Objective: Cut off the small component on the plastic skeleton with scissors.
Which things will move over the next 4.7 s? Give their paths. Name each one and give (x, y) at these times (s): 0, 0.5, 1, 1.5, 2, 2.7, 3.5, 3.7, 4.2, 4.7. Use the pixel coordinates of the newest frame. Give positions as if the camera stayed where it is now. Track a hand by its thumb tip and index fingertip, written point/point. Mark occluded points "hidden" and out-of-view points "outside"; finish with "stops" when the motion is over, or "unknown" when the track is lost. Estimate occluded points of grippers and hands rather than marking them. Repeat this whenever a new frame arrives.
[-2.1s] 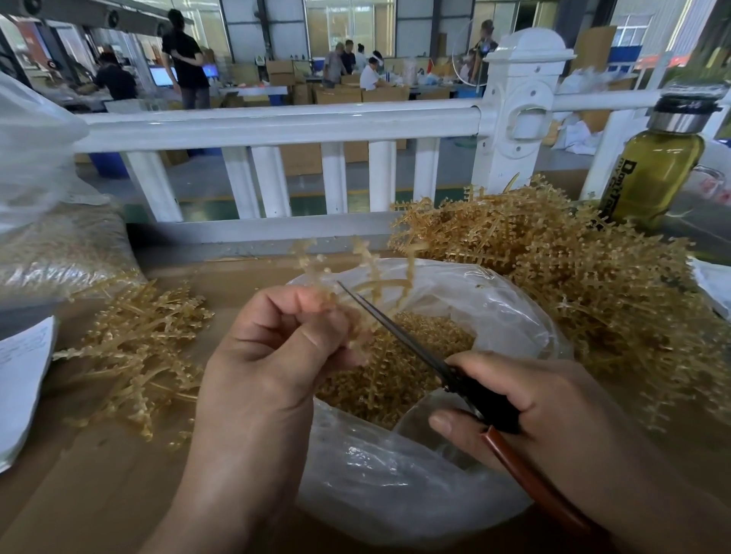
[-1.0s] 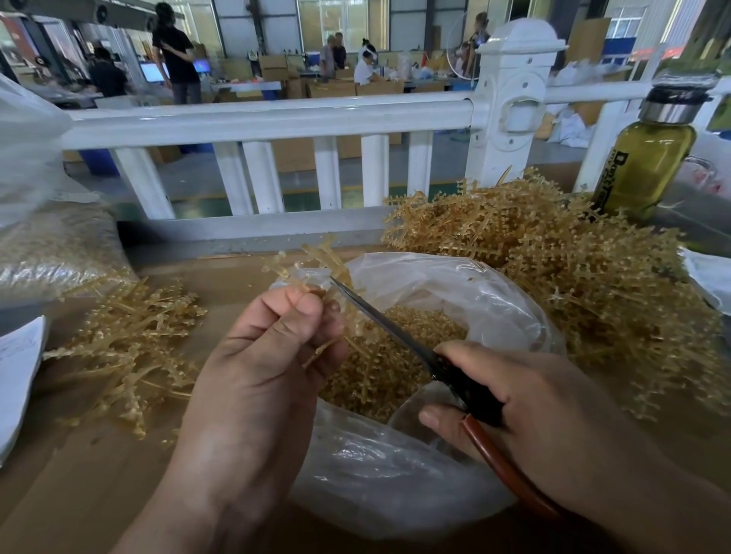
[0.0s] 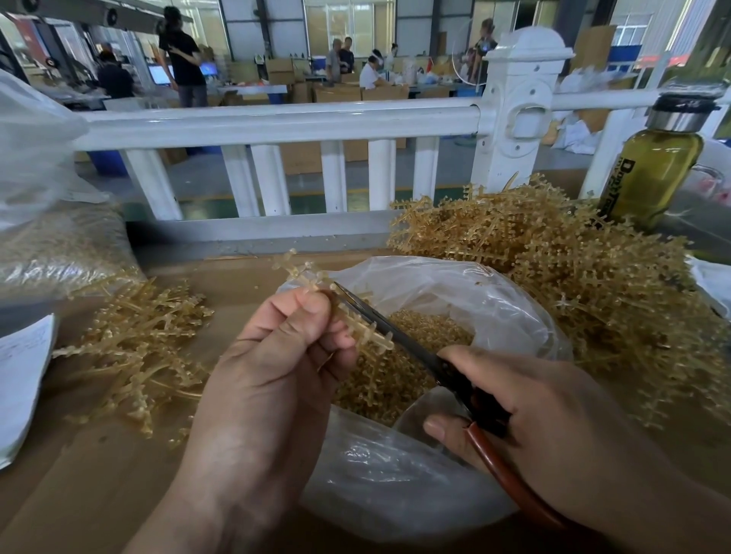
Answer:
amber plastic skeleton: (339, 304) (343, 307) (355, 312) (355, 313) (352, 312) (357, 313) (364, 319) (365, 321) (352, 339) (353, 344)
left hand: (324, 308)/(322, 316) (326, 308)/(325, 320) (338, 311)/(339, 325) (341, 315)/(342, 325) (340, 317)/(333, 324) (347, 317)/(339, 329) (349, 320)/(347, 328) (349, 319)/(345, 324) (324, 299)/(333, 321) (325, 296)/(331, 318)
right hand: (426, 426)/(433, 373) (428, 424)/(434, 379) (430, 419)/(439, 384) (428, 418)/(433, 387) (425, 410)/(430, 390) (421, 426)/(442, 398) (427, 406)/(451, 402) (428, 413)/(441, 397) (423, 428)/(437, 398) (420, 429)/(433, 396)

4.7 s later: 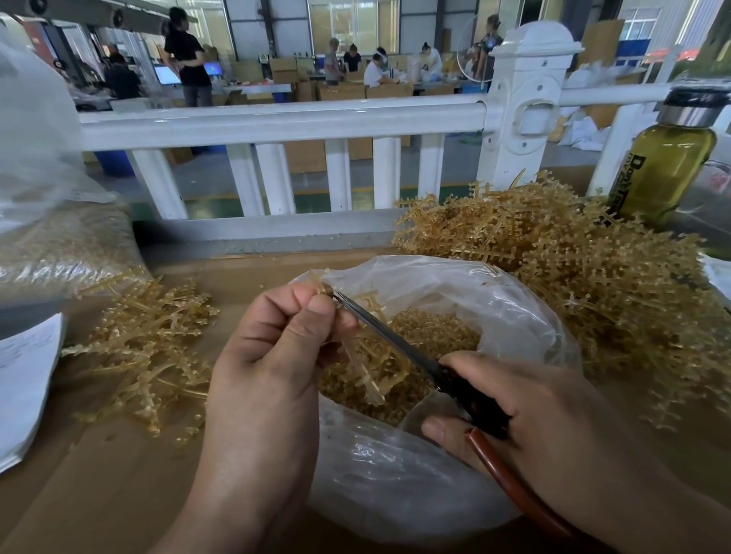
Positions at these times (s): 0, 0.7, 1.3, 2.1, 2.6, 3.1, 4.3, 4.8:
red-handled scissors: (465, 395) (468, 390) (467, 393) (461, 398) (460, 396) (460, 397) (462, 403) (521, 341)
amber plastic skeleton: (360, 343) (377, 354) (376, 359) (370, 367) (375, 373) (376, 374) (376, 377) (421, 394)
left hand: (332, 295)/(338, 317) (345, 307)/(362, 324) (352, 307)/(361, 329) (321, 297)/(340, 317) (333, 307)/(354, 325) (331, 306)/(351, 323) (334, 299)/(354, 324) (361, 317)/(372, 329)
right hand: (428, 429)/(441, 396) (433, 423)/(440, 391) (434, 417)/(447, 402) (425, 431)/(440, 397) (422, 430)/(433, 389) (424, 435)/(431, 388) (429, 427)/(436, 402) (498, 342)/(467, 292)

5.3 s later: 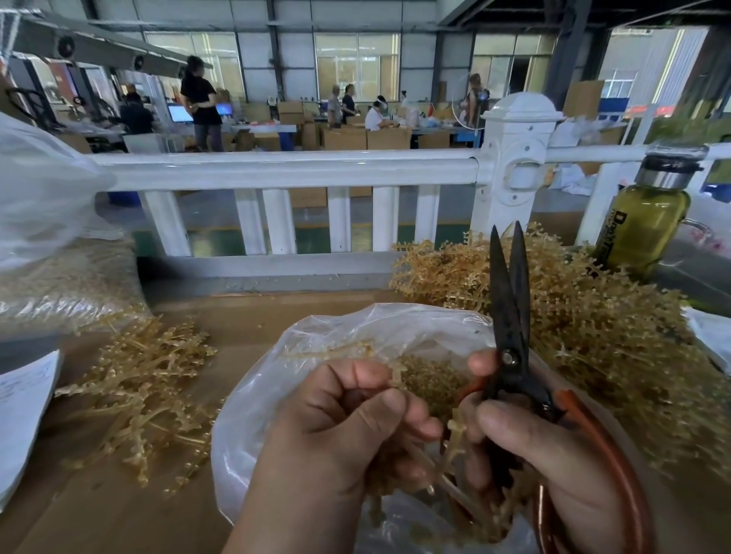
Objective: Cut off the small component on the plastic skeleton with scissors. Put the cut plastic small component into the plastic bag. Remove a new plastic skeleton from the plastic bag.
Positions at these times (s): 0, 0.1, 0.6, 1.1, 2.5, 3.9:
red-handled scissors: (520, 388) (514, 392) (539, 377) (518, 382) (545, 381) (514, 394)
amber plastic skeleton: (440, 463) (440, 468) (472, 473) (389, 421) hidden hidden
left hand: (404, 408)/(386, 381) (415, 420)/(396, 388) outside/(442, 401) (417, 433)/(394, 375) (251, 336)/(240, 302) (383, 386)/(367, 381)
right hand: (549, 499)/(482, 382) (486, 508)/(446, 385) (485, 452)/(482, 359) (487, 421)/(463, 359) (505, 384)/(496, 347) (473, 403)/(463, 373)

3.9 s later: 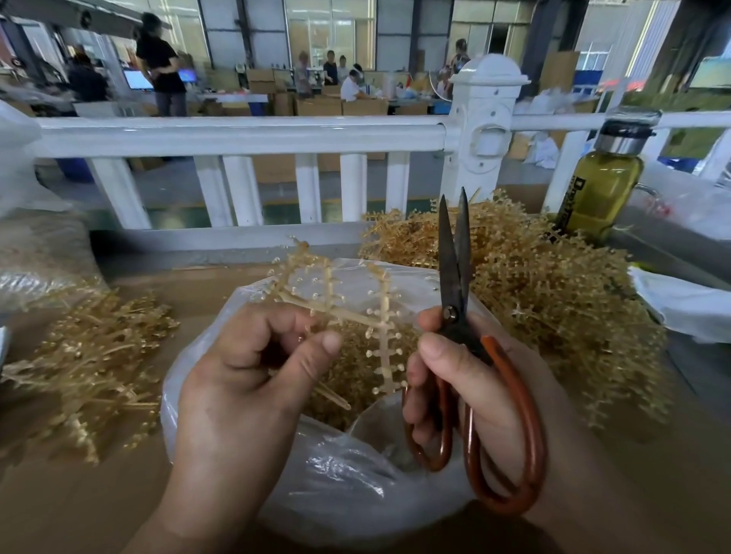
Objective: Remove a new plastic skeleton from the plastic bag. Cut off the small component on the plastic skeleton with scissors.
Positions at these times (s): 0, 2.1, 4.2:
red-handled scissors: (459, 340) (508, 320) hidden
amber plastic skeleton: (339, 314) (376, 372) (370, 346)
left hand: (336, 339)/(319, 335) (291, 358)/(329, 288) (382, 402)/(399, 377)
right hand: (418, 349)/(415, 325) (443, 349)/(457, 286) unknown

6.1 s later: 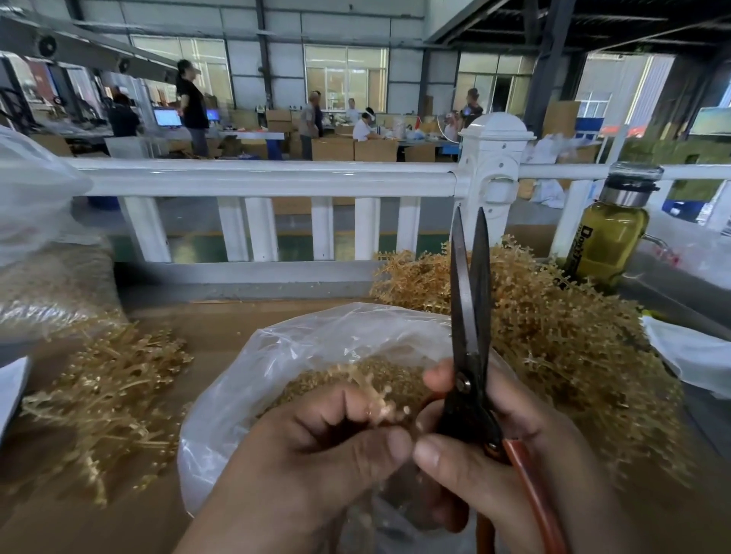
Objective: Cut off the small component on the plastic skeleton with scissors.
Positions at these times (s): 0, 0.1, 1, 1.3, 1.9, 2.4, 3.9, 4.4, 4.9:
red-handled scissors: hidden (470, 419) (439, 454) (441, 454) (451, 458) (450, 457) stops
amber plastic skeleton: hidden (342, 420) (268, 389) (271, 394) (283, 399) stops

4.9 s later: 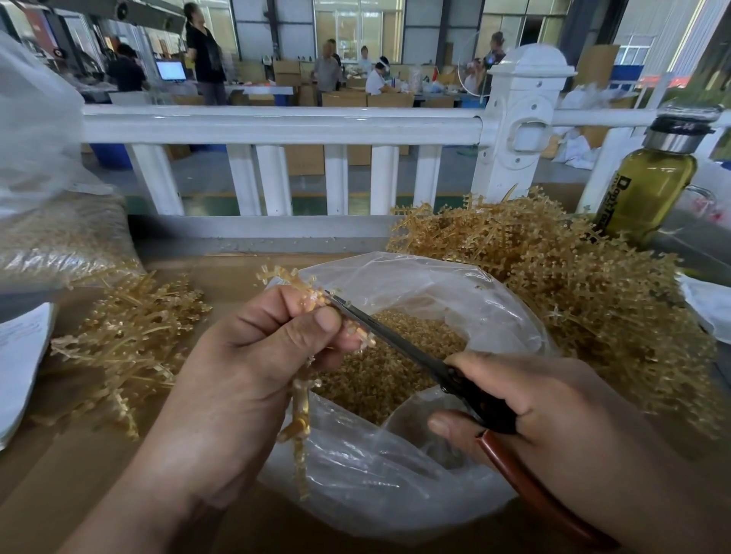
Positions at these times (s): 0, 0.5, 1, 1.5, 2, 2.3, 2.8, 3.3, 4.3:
amber plastic skeleton: (310, 334) (312, 336) (319, 339) (317, 339) (319, 341) (324, 347) (325, 351) (344, 367) (335, 367)
left hand: (330, 320)/(337, 328) (347, 325)/(341, 326) (361, 328)/(337, 333) (356, 333)/(347, 332) (329, 304)/(338, 322) (328, 302)/(331, 324) (328, 307)/(334, 322) (348, 318)/(346, 329) (326, 298)/(343, 325)
right hand: (435, 419)/(441, 397) (429, 433)/(438, 397) (430, 428)/(437, 389) (432, 418)/(438, 392) (433, 422)/(443, 399) (426, 432)/(429, 381) (423, 438)/(422, 384) (426, 425)/(433, 382) (427, 422)/(435, 384)

